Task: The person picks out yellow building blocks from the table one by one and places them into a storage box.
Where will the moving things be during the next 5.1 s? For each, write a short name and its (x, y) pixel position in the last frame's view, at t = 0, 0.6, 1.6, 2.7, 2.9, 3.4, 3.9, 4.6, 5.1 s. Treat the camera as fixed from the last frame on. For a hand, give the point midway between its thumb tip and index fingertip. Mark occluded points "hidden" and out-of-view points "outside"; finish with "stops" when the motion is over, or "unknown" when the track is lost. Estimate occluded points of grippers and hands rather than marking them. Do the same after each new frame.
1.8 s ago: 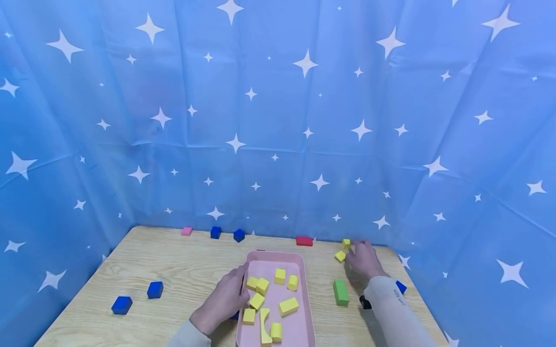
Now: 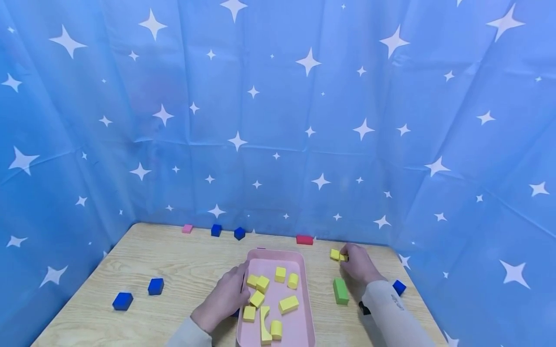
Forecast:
small yellow cube block: (342, 257) (337, 259) (319, 267) (284, 277) (278, 282) (277, 285) (270, 292) stops
right hand: (349, 259) (341, 261) (323, 270) (286, 282) (280, 286) (278, 289) (282, 288) (294, 271) (308, 258)

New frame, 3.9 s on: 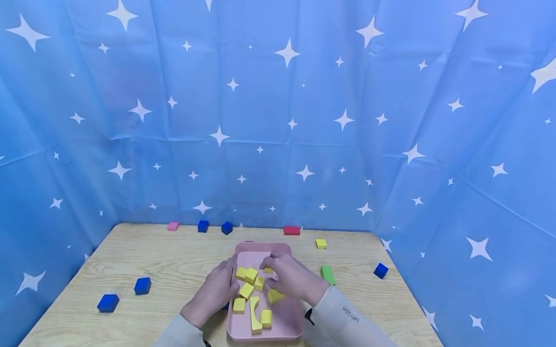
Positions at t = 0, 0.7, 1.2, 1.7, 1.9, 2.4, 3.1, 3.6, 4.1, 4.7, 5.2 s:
flat yellow block: (321, 243) (321, 243) (321, 243) (321, 243) (321, 243) (316, 248) (316, 251) (314, 252) (312, 258) (307, 269) (294, 282)
right hand: (270, 278) (281, 262) (295, 248) (315, 244) (317, 245) (318, 253) (318, 253) (315, 253) (312, 258) (307, 270) (294, 285)

